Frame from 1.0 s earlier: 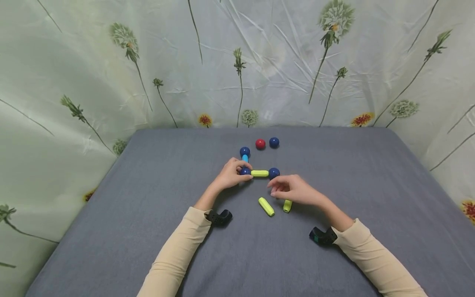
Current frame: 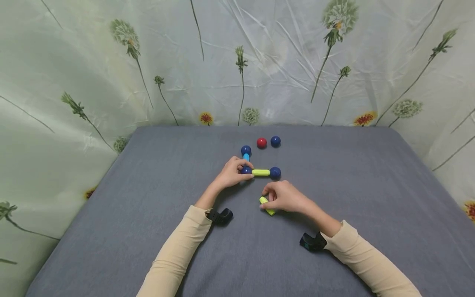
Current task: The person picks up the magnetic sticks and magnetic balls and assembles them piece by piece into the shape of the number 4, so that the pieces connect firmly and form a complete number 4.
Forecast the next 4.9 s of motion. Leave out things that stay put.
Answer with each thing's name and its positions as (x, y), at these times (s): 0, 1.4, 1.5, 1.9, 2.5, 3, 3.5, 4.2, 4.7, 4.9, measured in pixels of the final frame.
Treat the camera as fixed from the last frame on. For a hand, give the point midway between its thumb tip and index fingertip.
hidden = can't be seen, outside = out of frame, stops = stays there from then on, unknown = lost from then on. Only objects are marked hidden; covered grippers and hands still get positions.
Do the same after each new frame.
yellow-green magnetic stick: (267, 205) (268, 191) (269, 190) (274, 183) (282, 173) (285, 166) (284, 162) (282, 161) (278, 159) (278, 158)
right hand: (260, 204) (263, 188) (263, 186) (270, 178) (279, 168) (283, 161) (283, 157) (281, 155) (277, 154) (277, 154)

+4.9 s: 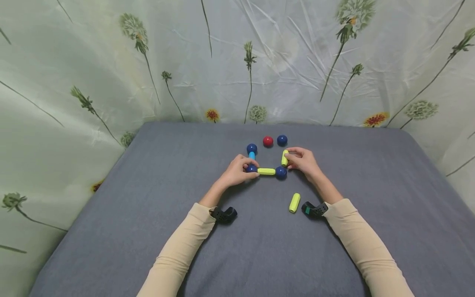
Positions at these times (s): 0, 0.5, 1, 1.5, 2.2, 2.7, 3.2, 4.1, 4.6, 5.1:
left hand: (256, 172) (256, 172) (256, 171) (256, 171) (257, 171) (257, 171) (258, 169) (275, 170) (278, 172) (279, 173)

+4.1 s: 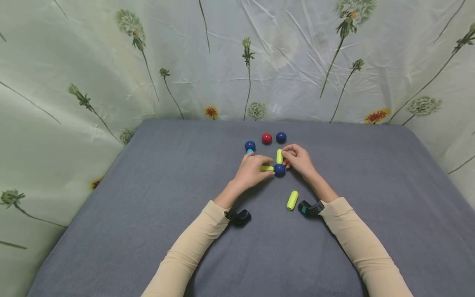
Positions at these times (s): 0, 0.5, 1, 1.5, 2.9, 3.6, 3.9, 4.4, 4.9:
right hand: (280, 152) (280, 153) (281, 151) (288, 145) (279, 136) (282, 139) stops

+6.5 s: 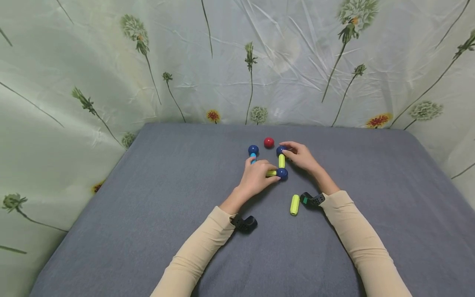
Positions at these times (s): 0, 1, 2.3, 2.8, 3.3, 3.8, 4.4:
left hand: (277, 174) (262, 172) stops
right hand: (280, 148) (280, 148) (295, 160) (298, 177) (299, 189) (299, 202) (293, 202)

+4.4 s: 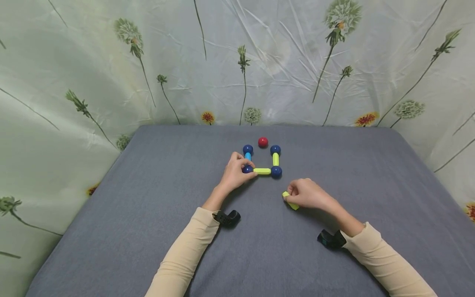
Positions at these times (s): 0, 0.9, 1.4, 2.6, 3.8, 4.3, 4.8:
yellow-green magnetic stick: (290, 200) (278, 186) stops
left hand: (253, 172) (253, 171) (253, 171) (253, 170) (249, 159) (248, 155) (254, 145)
right hand: (287, 199) (275, 187) (275, 185) (277, 184) (281, 178) (281, 169) (276, 168)

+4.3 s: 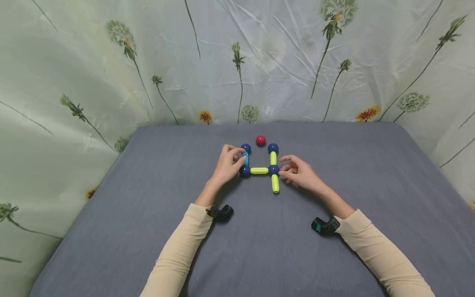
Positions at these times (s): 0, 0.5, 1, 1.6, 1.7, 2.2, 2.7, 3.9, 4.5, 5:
red magnetic ball: (260, 141) (260, 141) (260, 141) (260, 141) (259, 143) (257, 145) (258, 145) (253, 157) (255, 168) (256, 176)
left hand: (244, 155) (251, 144) (257, 140) (262, 142) (262, 143) (259, 146) (260, 145) (256, 158) (257, 169) (259, 174)

